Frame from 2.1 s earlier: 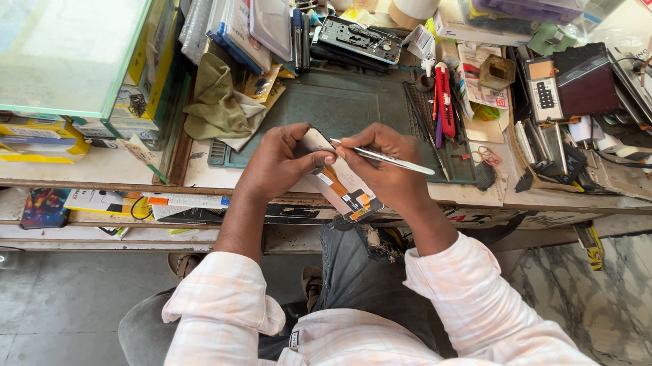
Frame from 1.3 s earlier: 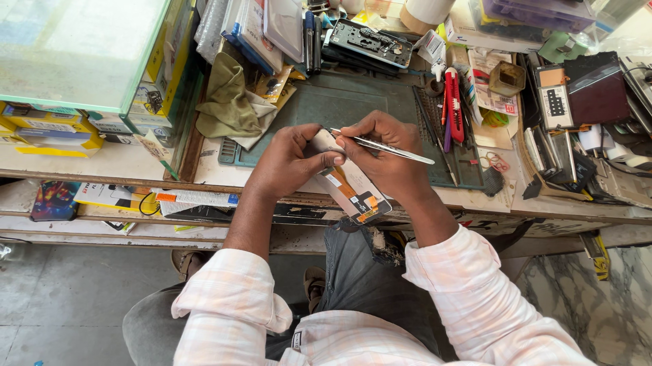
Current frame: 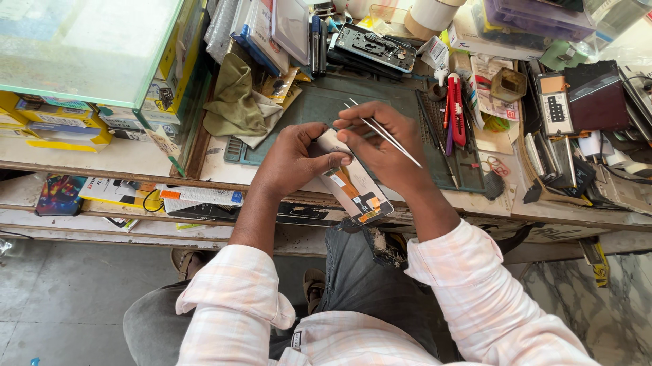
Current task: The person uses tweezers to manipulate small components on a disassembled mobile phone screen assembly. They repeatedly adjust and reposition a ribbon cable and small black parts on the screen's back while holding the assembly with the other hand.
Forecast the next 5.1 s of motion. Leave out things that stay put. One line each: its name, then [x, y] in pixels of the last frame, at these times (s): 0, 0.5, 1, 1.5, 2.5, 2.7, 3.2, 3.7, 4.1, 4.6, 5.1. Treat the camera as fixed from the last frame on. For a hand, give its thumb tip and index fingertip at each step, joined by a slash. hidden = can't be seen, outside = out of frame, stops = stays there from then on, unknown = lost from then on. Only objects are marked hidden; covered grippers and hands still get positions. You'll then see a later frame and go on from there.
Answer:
phone screen assembly with orange ribbon cable: [351, 178] [352, 177] [352, 177] [354, 177] [348, 166] [346, 158] [340, 148] [339, 149] [342, 152] [340, 148] [339, 157]
silver tweezers: [385, 134] [370, 125] [362, 131] [364, 137] [406, 249] [431, 219] [429, 181] [418, 169] [421, 170] [423, 169] [430, 165]
left hand: [349, 161]/[341, 147] [350, 161]/[339, 151] [349, 161]/[344, 146] [351, 160]/[344, 148] [335, 129]/[340, 111] [321, 125]/[332, 103] [310, 122]/[317, 97] [320, 131]/[318, 94] [323, 133]/[321, 96] [320, 131]/[317, 94] [329, 138]/[321, 107]
right hand: [341, 135]/[345, 114] [345, 117]/[348, 110] [334, 125]/[340, 117] [346, 126]/[349, 118] [375, 238]/[392, 226] [408, 205]/[405, 188] [405, 169]/[413, 160] [386, 164]/[392, 156] [391, 164]/[395, 156] [398, 159]/[399, 154] [408, 152]/[405, 136]

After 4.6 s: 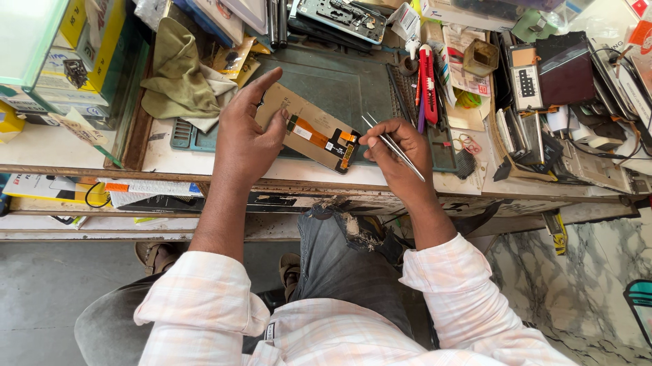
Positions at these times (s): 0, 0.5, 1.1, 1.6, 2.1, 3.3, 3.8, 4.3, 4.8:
phone screen assembly with orange ribbon cable: [308, 128] [308, 138] [299, 137] stops
silver tweezers: [395, 148] [402, 144] [403, 144] [389, 168] stops
left hand: [284, 111]/[278, 68] [295, 118]/[284, 84] [341, 200]/[335, 141] [343, 206]/[333, 148] [341, 216]/[334, 151] [342, 216]/[335, 149] [342, 216]/[335, 148] [342, 213]/[334, 148] [350, 207]/[335, 147]
right hand: [369, 139]/[370, 133] [379, 131]/[376, 114] [389, 130]/[376, 116] [360, 164]/[367, 161] stops

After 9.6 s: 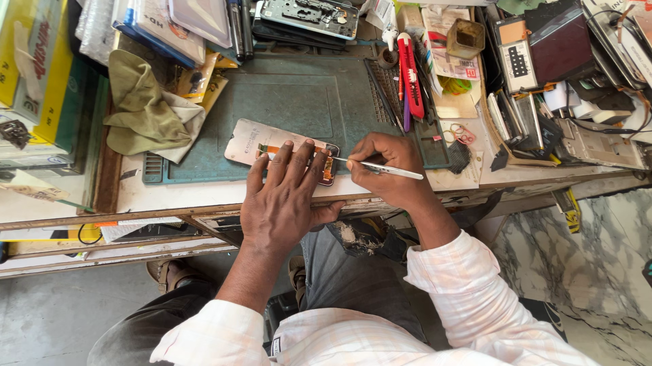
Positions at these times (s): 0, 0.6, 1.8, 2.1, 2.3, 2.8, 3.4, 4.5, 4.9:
silver tweezers: [379, 168] [378, 167] [377, 170] [372, 163] [366, 139] [362, 113] stops
thin metal pry tool: [394, 116] [394, 116] [394, 116] [394, 116] [396, 120] [401, 131] [406, 143] [396, 164] [396, 159]
right hand: [348, 165]/[359, 163] [347, 165]/[357, 162] [348, 165]/[357, 161] [345, 160]/[351, 154] [354, 140]/[354, 124] [400, 140]/[415, 138] [374, 140]/[374, 134] [356, 159]/[357, 156] [355, 155]/[355, 151]

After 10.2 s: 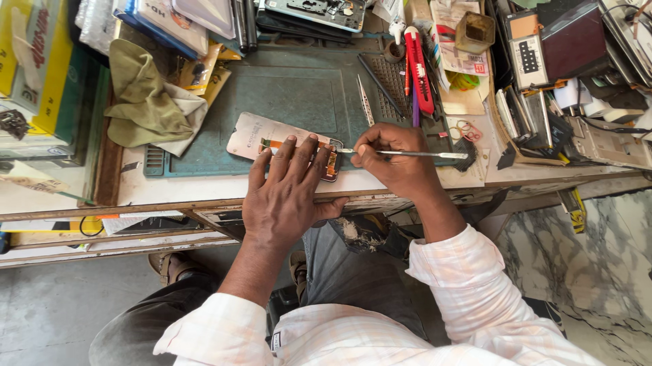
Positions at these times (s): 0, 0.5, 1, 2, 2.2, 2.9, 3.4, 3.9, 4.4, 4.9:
thin metal pry tool: [402, 154] [404, 151] [400, 155] [398, 154] [399, 150] [394, 156] [398, 154] [393, 163] [402, 157] [397, 159]

